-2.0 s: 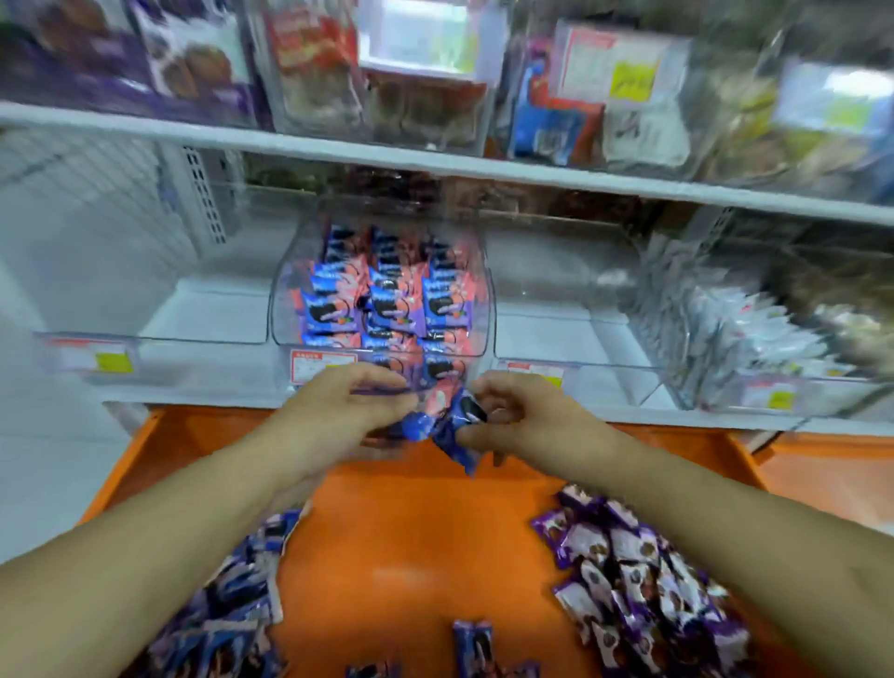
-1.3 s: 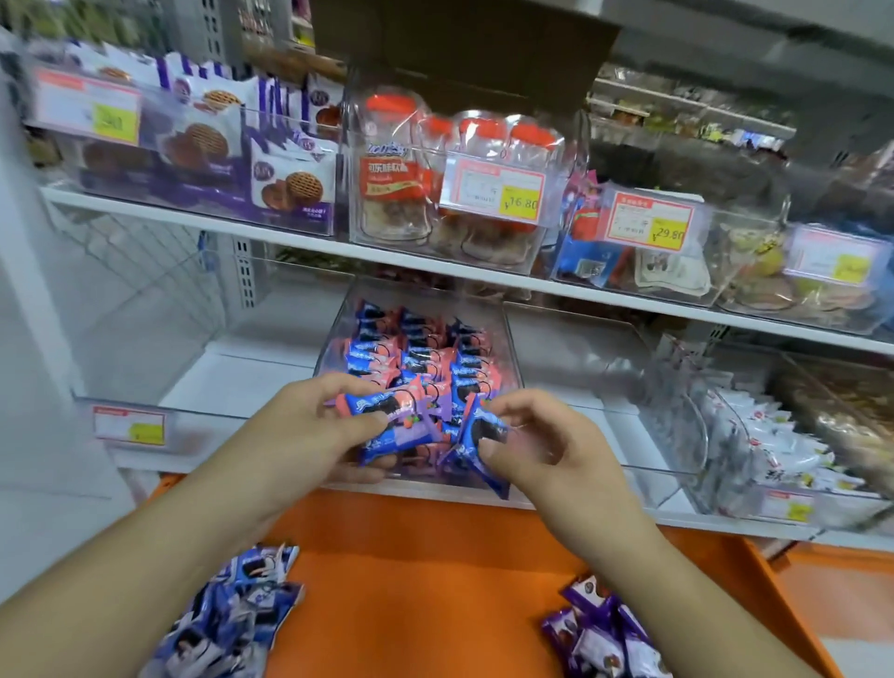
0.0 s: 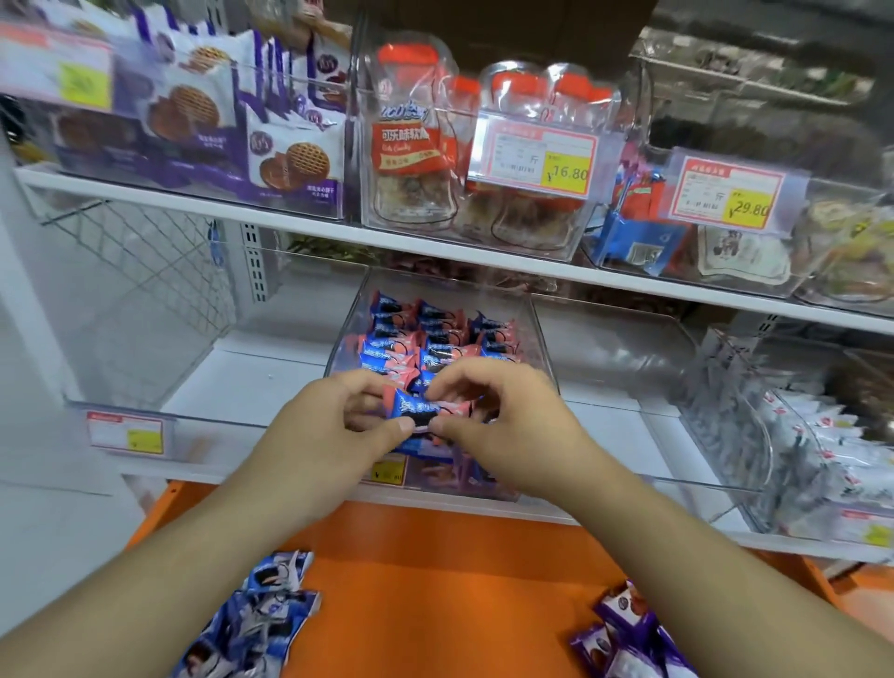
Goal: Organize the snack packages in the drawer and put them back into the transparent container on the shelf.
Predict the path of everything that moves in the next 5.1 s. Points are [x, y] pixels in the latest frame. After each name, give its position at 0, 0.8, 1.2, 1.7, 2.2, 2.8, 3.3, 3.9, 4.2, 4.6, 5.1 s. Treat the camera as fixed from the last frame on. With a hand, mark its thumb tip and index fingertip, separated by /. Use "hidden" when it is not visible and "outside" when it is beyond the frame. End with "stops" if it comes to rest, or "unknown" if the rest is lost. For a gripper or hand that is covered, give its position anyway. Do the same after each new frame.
blue and pink cookie packet: outside outside outside outside outside [418, 628] [396, 531] [324, 446] [285, 415] [305, 423] [370, 403]
blue and pink cookie packet: outside outside outside outside outside [483, 575] [532, 485] [463, 423] [384, 387] [382, 407] [379, 401]
left hand: [415, 421]/[411, 402] [364, 414]/[358, 343] [361, 411]/[353, 355] outside/[427, 673] outside [431, 626]/[437, 557] [409, 519]/[400, 476] [343, 458]/[339, 425] [298, 428]/[271, 400] [306, 432]/[295, 405] [322, 410]/[320, 358]
right hand: [435, 418]/[432, 399] [451, 405]/[450, 406] [440, 415]/[442, 395] outside outside [500, 592]/[492, 554] [540, 513]/[533, 462] [469, 441]/[478, 385] [393, 392]/[388, 372] [374, 405]/[365, 384] [386, 397]/[380, 380]

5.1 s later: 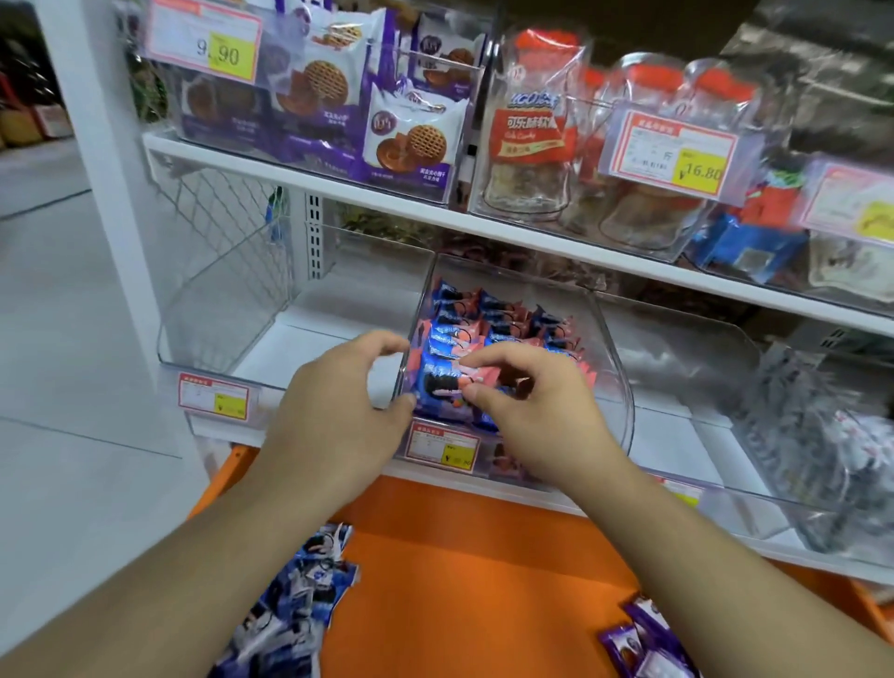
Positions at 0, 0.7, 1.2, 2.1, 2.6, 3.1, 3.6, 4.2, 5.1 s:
blue and pink cookie packet: [453, 389] [434, 394] stops
blue and pink cookie packet: outside outside outside outside [528, 505] [467, 451] [441, 444] [505, 421] [507, 405]
blue and pink cookie packet: outside outside outside outside [629, 521] [592, 430] [544, 420] [576, 423] [576, 423]
left hand: [413, 392]/[413, 340] [423, 399]/[435, 336] outside/[540, 673] outside [535, 510]/[519, 472] [480, 447]/[463, 421] [453, 440]/[439, 413] [505, 437]/[508, 404] [617, 517]/[636, 485]
right hand: [468, 384]/[465, 366] [477, 434]/[460, 386] outside outside [659, 547]/[650, 476] [609, 442]/[595, 379] [519, 428]/[515, 421] [638, 436]/[627, 380] [760, 510]/[741, 492]

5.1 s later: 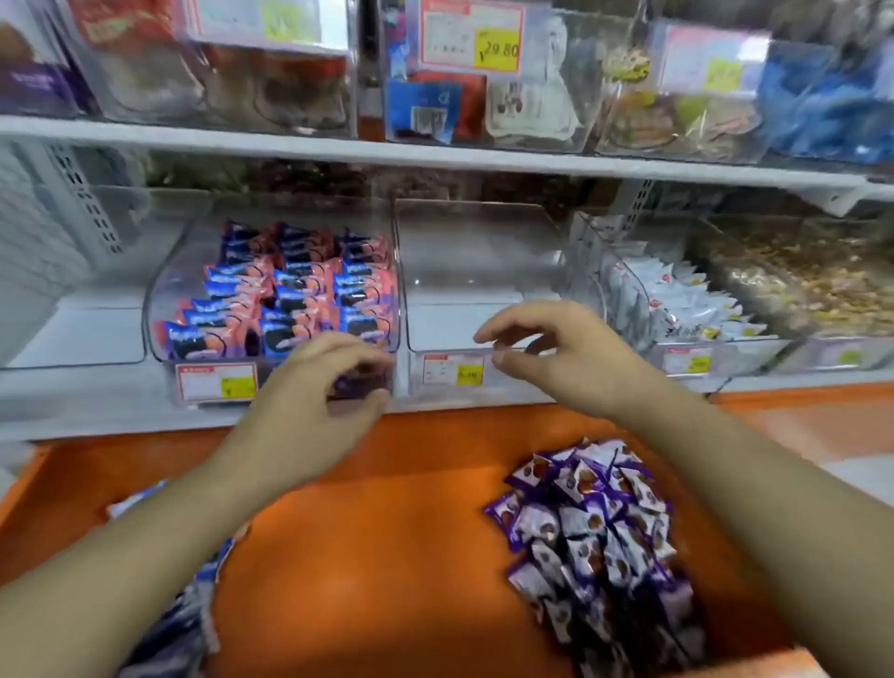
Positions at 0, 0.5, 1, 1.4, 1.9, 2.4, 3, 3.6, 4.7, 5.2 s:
blue and pink cookie packet: outside outside [364, 666] [333, 434] [268, 362] [273, 324] [295, 328] [279, 337] stops
right hand: [499, 356]/[481, 344] [425, 584]/[410, 589] [420, 564]/[409, 563] [388, 436]/[371, 404] [311, 365]/[313, 320] [379, 339]/[362, 306] [397, 337]/[371, 302] [347, 362]/[312, 325] [386, 353]/[364, 310] [445, 379]/[419, 360]

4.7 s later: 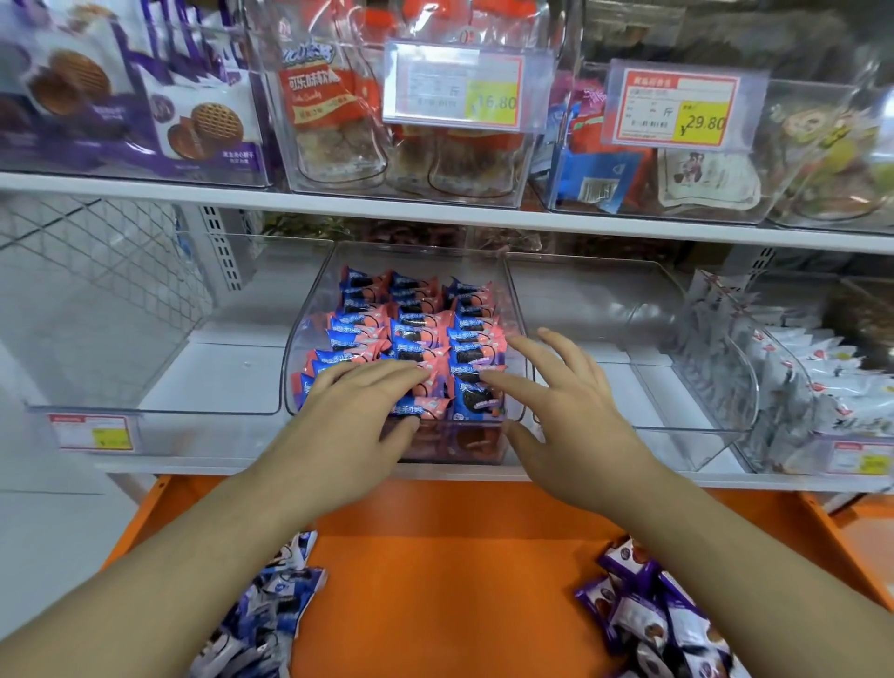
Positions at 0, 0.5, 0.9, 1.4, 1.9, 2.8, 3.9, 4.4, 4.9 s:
purple and white biscuit packet: hidden hidden [656, 620] [643, 626] [641, 586] [566, 561] [528, 333] [530, 328] [518, 330]
purple and white biscuit packet: hidden hidden [713, 579] [701, 595] [760, 589] [776, 600] [539, 324] [569, 334] [542, 332]
left hand: [418, 410]/[432, 354] [518, 487]/[530, 442] unknown
right hand: [510, 424]/[489, 375] [590, 467]/[562, 443] [749, 616]/[716, 555] [712, 629]/[692, 576] [754, 634]/[758, 573] [780, 643]/[795, 503] [528, 338]/[532, 312] [570, 337]/[573, 317] [540, 335]/[544, 315]

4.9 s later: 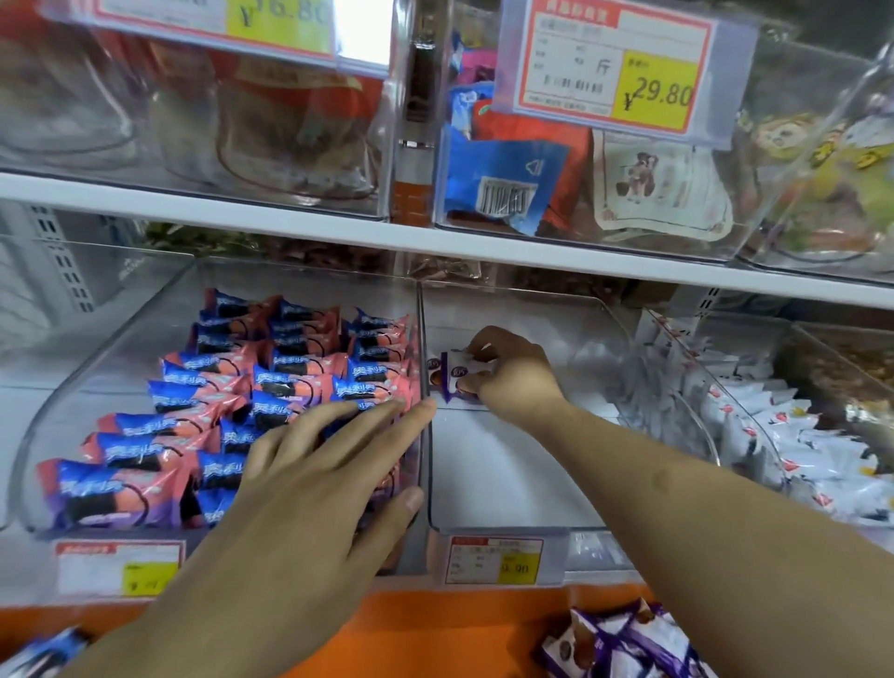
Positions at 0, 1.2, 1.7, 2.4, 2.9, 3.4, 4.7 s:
purple and white biscuit packet: [468, 377] [501, 367] stops
purple and white biscuit packet: hidden hidden outside outside outside outside [587, 387]
purple and white biscuit packet: hidden hidden hidden [649, 636] [625, 662] [541, 553] [683, 460]
left hand: [414, 495]/[414, 435] [420, 492]/[434, 393] [551, 649]/[570, 528] outside outside outside/[510, 670] [579, 394]/[576, 370]
right hand: [466, 381]/[471, 357] [514, 361]/[504, 345] [607, 505]/[595, 475] outside/[651, 644] outside/[653, 660] outside/[612, 614] [733, 469]/[769, 425]

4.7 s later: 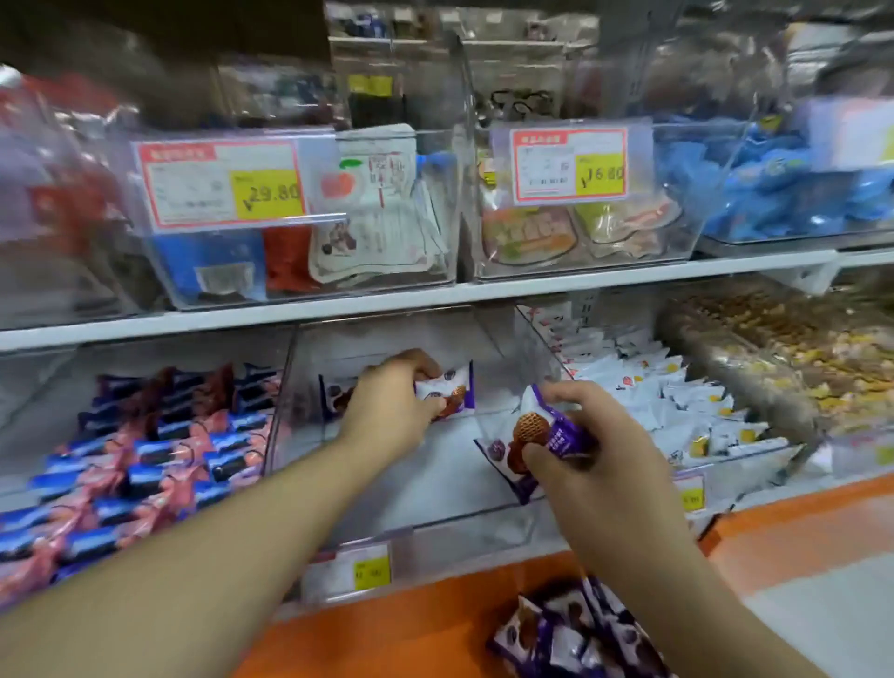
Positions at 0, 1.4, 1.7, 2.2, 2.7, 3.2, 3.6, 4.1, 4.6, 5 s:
purple and white biscuit packet: [446, 393] [446, 367] stops
purple and white biscuit packet: [531, 442] [454, 407] [446, 394] stops
purple and white biscuit packet: outside outside outside outside outside outside outside outside outside [261, 672]
left hand: [443, 400]/[437, 380] [447, 421]/[441, 385] [445, 398]/[440, 376] [438, 402]/[439, 374] [490, 487]/[493, 455] outside outside outside outside/[198, 615] [221, 654]/[201, 563]
right hand: [528, 446]/[536, 404] [532, 450]/[524, 378] [529, 455]/[522, 384] [539, 465]/[522, 389] [564, 531]/[547, 490] outside/[578, 650] outside outside/[489, 641] outside [277, 677]/[265, 605]

